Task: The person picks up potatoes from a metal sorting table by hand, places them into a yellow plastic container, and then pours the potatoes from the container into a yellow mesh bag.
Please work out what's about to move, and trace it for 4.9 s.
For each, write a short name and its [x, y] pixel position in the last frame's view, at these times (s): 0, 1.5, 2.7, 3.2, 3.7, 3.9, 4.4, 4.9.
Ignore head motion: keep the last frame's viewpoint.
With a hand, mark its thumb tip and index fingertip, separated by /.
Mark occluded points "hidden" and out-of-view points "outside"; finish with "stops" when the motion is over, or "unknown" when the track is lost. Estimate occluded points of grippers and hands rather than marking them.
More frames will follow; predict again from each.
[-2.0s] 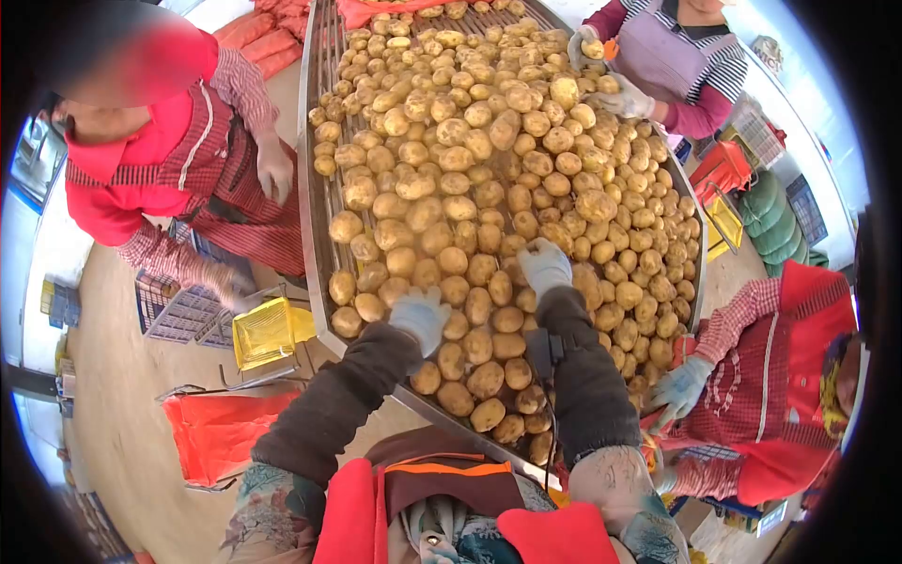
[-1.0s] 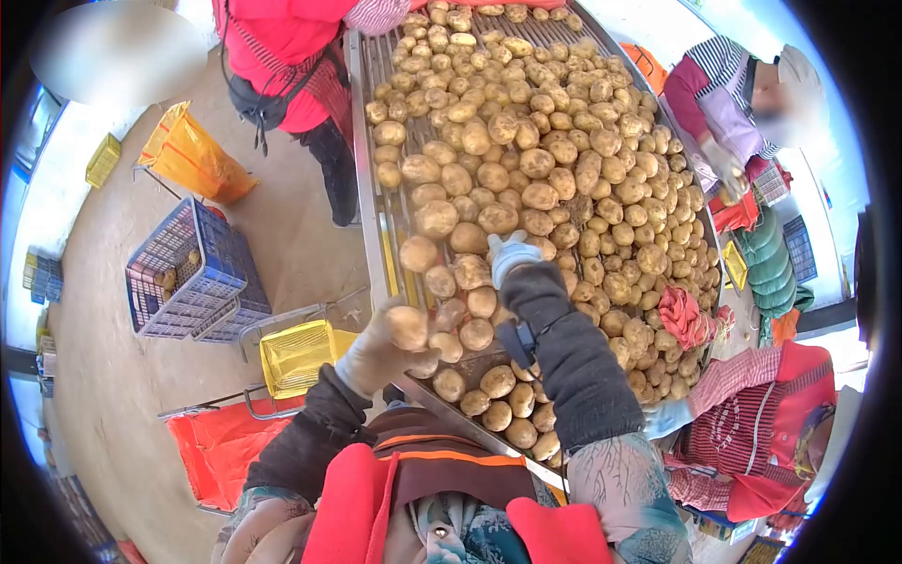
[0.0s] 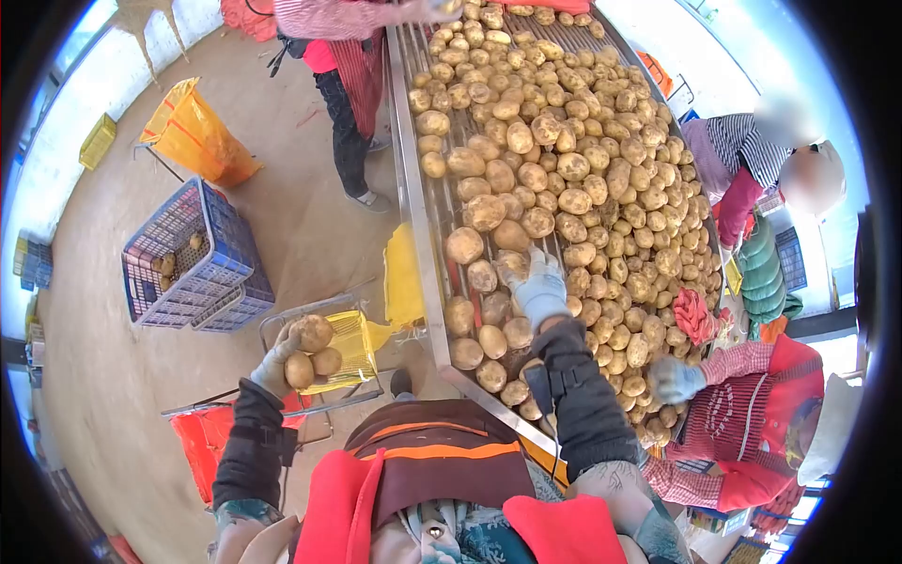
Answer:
handful of potatoes: hidden hidden hidden [516, 186] [543, 215] [480, 246] [311, 354] hidden
left hand: [298, 332]/[321, 326] [430, 295]/[427, 269] [465, 275]/[463, 238] [489, 199]/[490, 158] [527, 211]/[523, 194] [476, 258]/[476, 226] [319, 376]/[308, 347] [466, 294]/[471, 260]
right hand: [496, 272]/[517, 252] [486, 273]/[494, 256] [527, 257]/[547, 246] [534, 177]/[539, 168] [566, 213]/[540, 199] [500, 266]/[488, 225] [321, 372]/[317, 337] [602, 222]/[615, 207]

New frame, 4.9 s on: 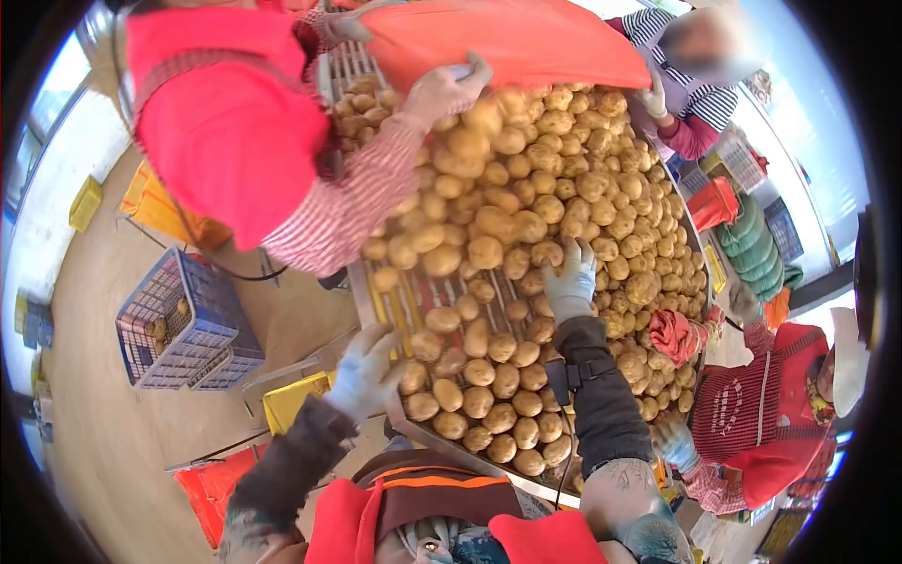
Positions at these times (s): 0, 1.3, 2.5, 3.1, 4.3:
left hand: [401, 362]/[399, 329] [462, 366]/[462, 337] [480, 402]/[505, 368] [364, 360]/[383, 361] [333, 386]/[334, 362]
right hand: [549, 259]/[561, 240] [498, 262]/[504, 240] [496, 420]/[512, 390] [502, 369]/[504, 354] [414, 332]/[425, 296]

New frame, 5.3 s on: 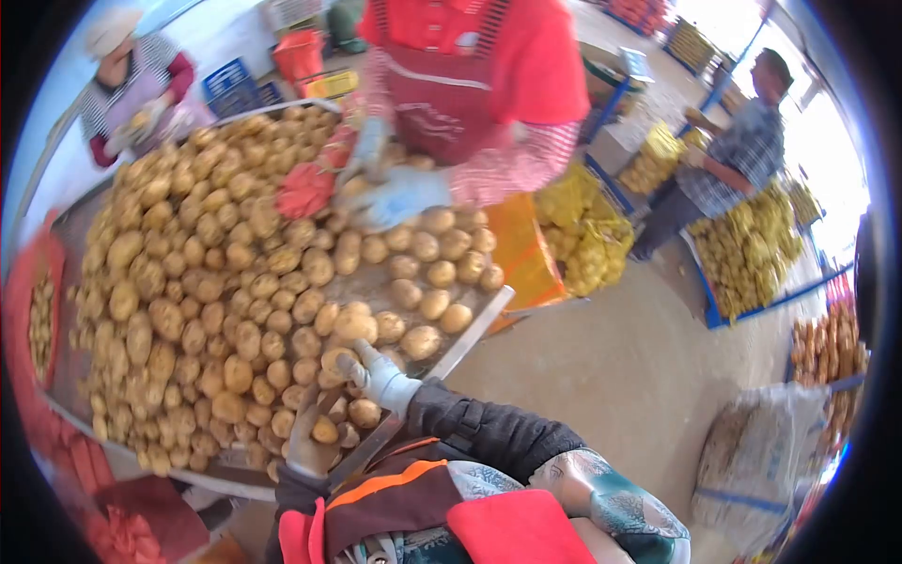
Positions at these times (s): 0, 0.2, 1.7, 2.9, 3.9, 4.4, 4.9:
round potato: [338, 364] [309, 380] hidden hidden hidden hidden hidden
handful of small potatoes: hidden hidden [285, 422] [231, 475] outside outside hidden
left hand: [313, 408]/[318, 386] [325, 423]/[305, 391] [292, 418]/[277, 404] [220, 461]/[220, 446] outside/[261, 553] outside outside
right hand: [337, 361]/[344, 345] [318, 371]/[308, 361] [303, 345]/[302, 335] [258, 389]/[238, 390] outside outside [299, 451]/[271, 438]

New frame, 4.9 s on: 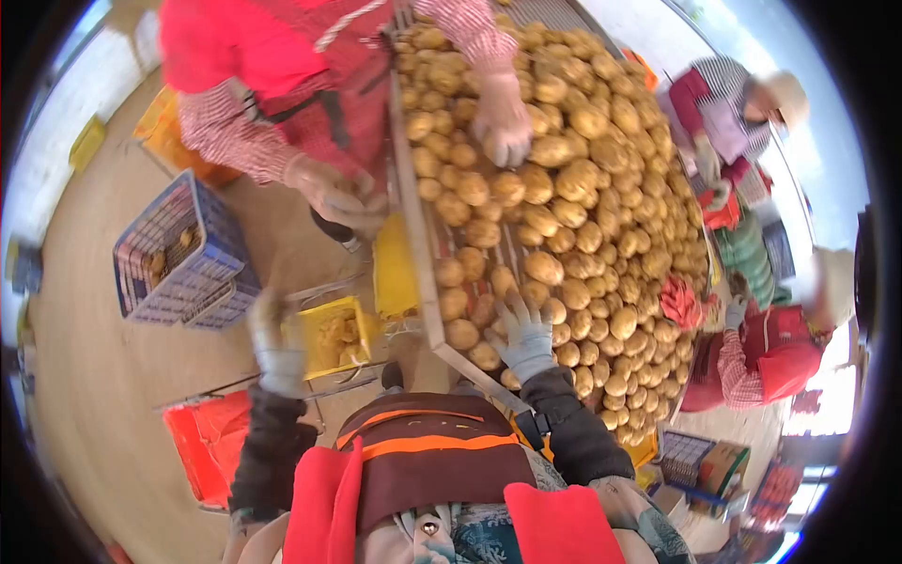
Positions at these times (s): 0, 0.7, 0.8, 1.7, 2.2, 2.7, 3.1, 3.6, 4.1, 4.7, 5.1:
large potato: hidden hidden hidden [525, 271] [485, 308] [416, 335] hidden hidden hidden hidden hidden
left hand: [291, 319]/[274, 296] [514, 338]/[525, 315] [519, 341]/[528, 320] [524, 305]/[516, 274] [489, 267]/[510, 272] [406, 314]/[424, 310] [445, 342]/[454, 295] [537, 365]/[568, 325] [538, 382]/[554, 364] [509, 310]/[519, 303] [501, 315]/[512, 299]
right hand: [492, 330]/[503, 299] [543, 341]/[555, 315] [552, 340]/[564, 314] [543, 292]/[546, 278] [497, 305]/[499, 282] [556, 289]/[554, 278] [504, 336]/[510, 304] [587, 399]/[607, 380] [573, 341]/[574, 321] [549, 300]/[553, 275] [575, 298]/[584, 286]

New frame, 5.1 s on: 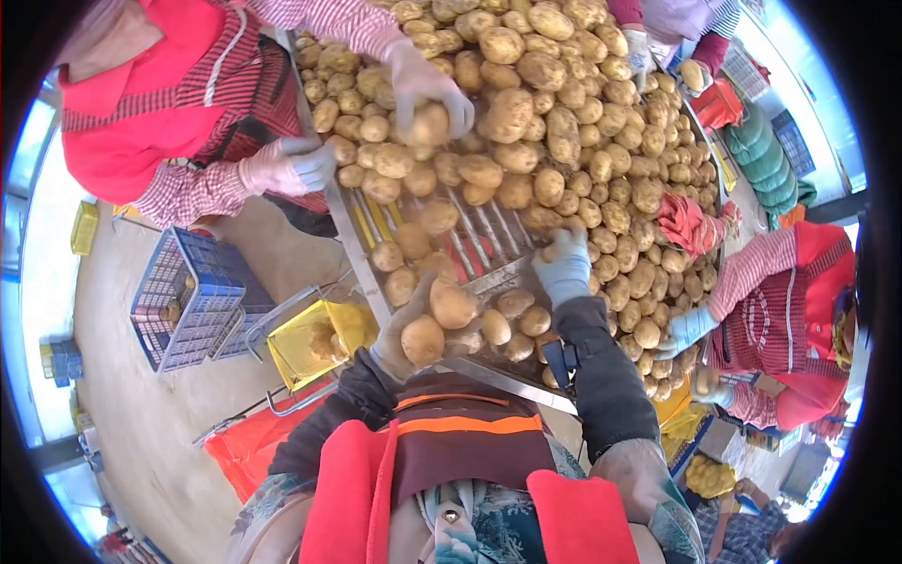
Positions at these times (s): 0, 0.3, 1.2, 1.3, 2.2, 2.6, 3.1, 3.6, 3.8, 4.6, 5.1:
handful of potatoes: [437, 323] [332, 342] hidden hidden hidden hidden hidden hidden hidden hidden hidden
handful of potatoes: hidden hidden hidden hidden [534, 131] [505, 252] hidden hidden hidden hidden hidden
left hand: [420, 301]/[442, 275] [296, 333]/[325, 305] [522, 308]/[541, 288] [536, 287]/[548, 269] [529, 147]/[498, 119] [497, 256]/[511, 242] [285, 334]/[298, 326] [385, 347]/[373, 326] [388, 365]/[373, 344] [269, 356]/[295, 341] [391, 294]/[383, 258]
right hand: [541, 249]/[549, 232] [351, 324]/[357, 293] [575, 341]/[580, 312] [577, 335]/[571, 304] [551, 148]/[569, 126] [537, 243]/[517, 224] [496, 185]/[535, 139] [505, 200]/[539, 157] [495, 195]/[528, 149] [346, 322]/[344, 311] [528, 329]/[537, 308]

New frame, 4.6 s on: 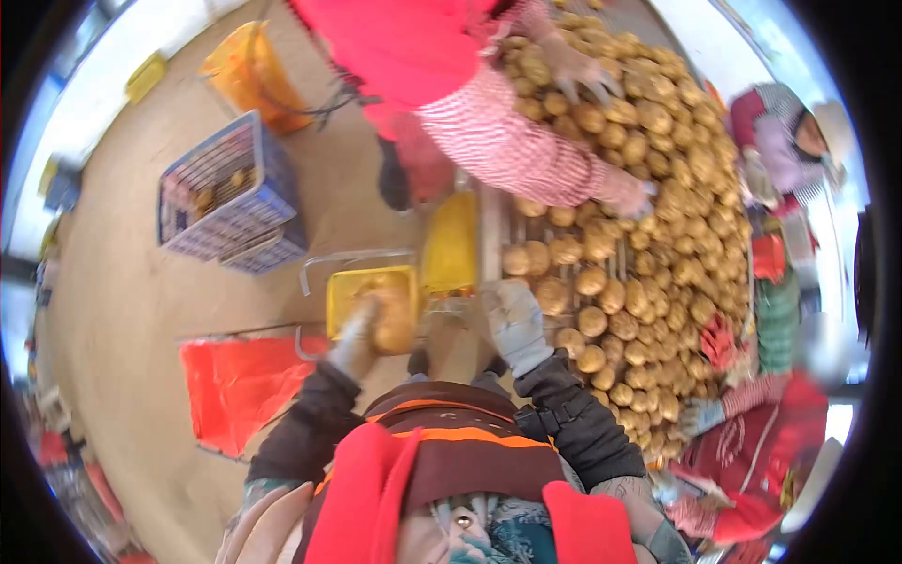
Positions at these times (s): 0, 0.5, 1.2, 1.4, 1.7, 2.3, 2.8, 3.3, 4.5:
large potato: hidden hidden [665, 225] [603, 303] [445, 301] hidden hidden hidden hidden
left hand: [368, 298]/[394, 295] [524, 296]/[535, 263] [617, 306]/[612, 280] [601, 267]/[612, 272] [437, 271]/[443, 272] [463, 302]/[470, 277] [542, 326]/[550, 297] [586, 316]/[584, 286] [292, 343]/[290, 322]
right hand: [484, 302]/[487, 292] [598, 372]/[609, 359] [677, 215]/[666, 200] [611, 280]/[609, 266] [590, 279]/[600, 268] [539, 276]/[542, 263] [575, 233]/[584, 222] [596, 214]/[601, 202] [402, 288]/[413, 274]

